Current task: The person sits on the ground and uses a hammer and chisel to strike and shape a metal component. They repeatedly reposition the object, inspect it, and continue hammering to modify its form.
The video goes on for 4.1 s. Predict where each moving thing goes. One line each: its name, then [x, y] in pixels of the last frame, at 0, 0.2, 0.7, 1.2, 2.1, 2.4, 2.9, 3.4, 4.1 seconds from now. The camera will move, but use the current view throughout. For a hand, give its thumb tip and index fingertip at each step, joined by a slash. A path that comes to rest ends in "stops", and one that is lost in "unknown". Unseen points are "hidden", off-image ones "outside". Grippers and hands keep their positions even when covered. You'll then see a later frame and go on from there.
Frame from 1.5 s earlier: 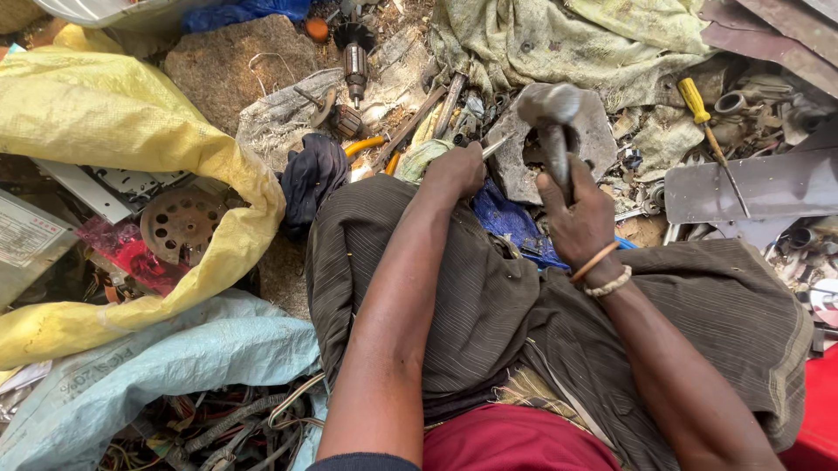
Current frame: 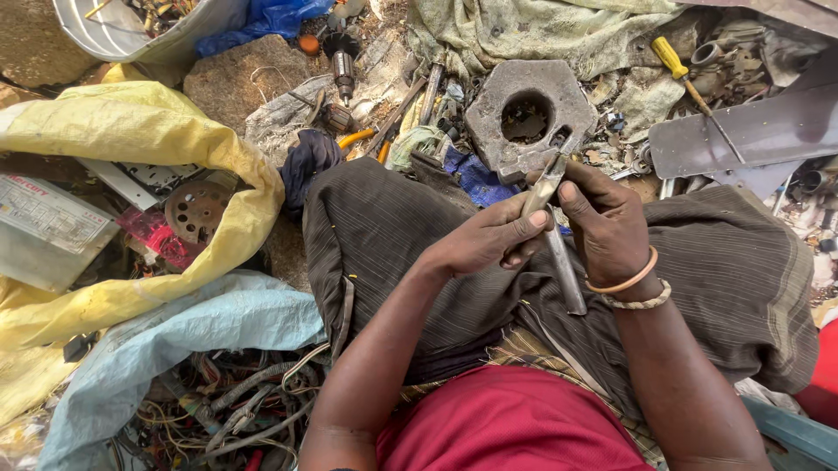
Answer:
short metal tube with flattened end: [543, 191] [547, 205] [549, 223] [542, 233] [554, 168] [526, 128] [531, 144] [522, 190] [467, 144]
left hand: [543, 215]/[549, 226] [547, 227]/[554, 240] [538, 228]/[550, 263] [531, 223]/[549, 267] [412, 373]/[408, 346] [402, 358]/[393, 344] [419, 345]/[409, 336] [516, 184]/[527, 158] [462, 158]/[457, 150]
right hand: [567, 189]/[550, 168] [567, 205]/[547, 180] [561, 224]/[562, 197] [547, 222]/[551, 207] [566, 150]/[541, 142] [541, 141]/[512, 104] [536, 171]/[526, 135] [539, 220]/[512, 203] [526, 223]/[538, 226]

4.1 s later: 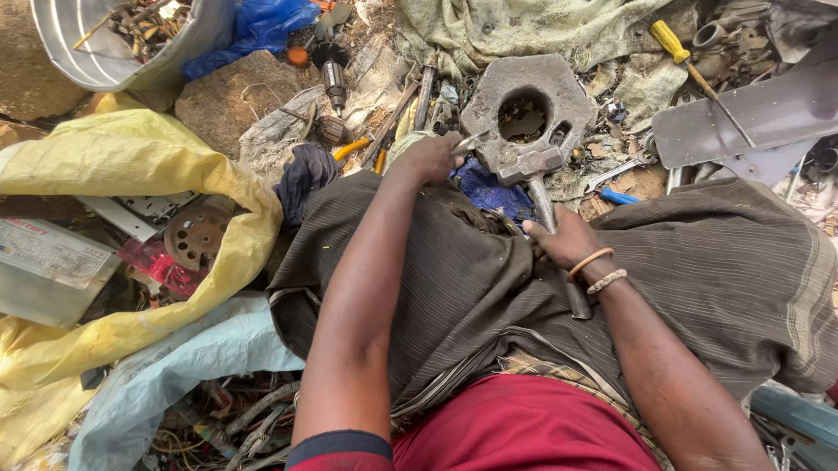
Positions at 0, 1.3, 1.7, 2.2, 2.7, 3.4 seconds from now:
steel hammer with metal handle: [547, 222] [556, 158] [578, 143] [559, 222] [549, 218] [549, 218]
short metal tube with flattened end: [465, 144] [488, 158] [487, 157] [488, 157] [536, 168] [554, 165]
left hand: [460, 159]/[454, 151] [469, 169]/[469, 160] [467, 170]/[468, 160] [469, 180]/[470, 176] [531, 193]/[531, 178] [534, 170]/[554, 155]
right hand: [529, 221]/[542, 223] [534, 182]/[561, 143] [553, 170]/[580, 136] [558, 219]/[549, 217] [561, 167]/[573, 140] [590, 166]/[596, 140]

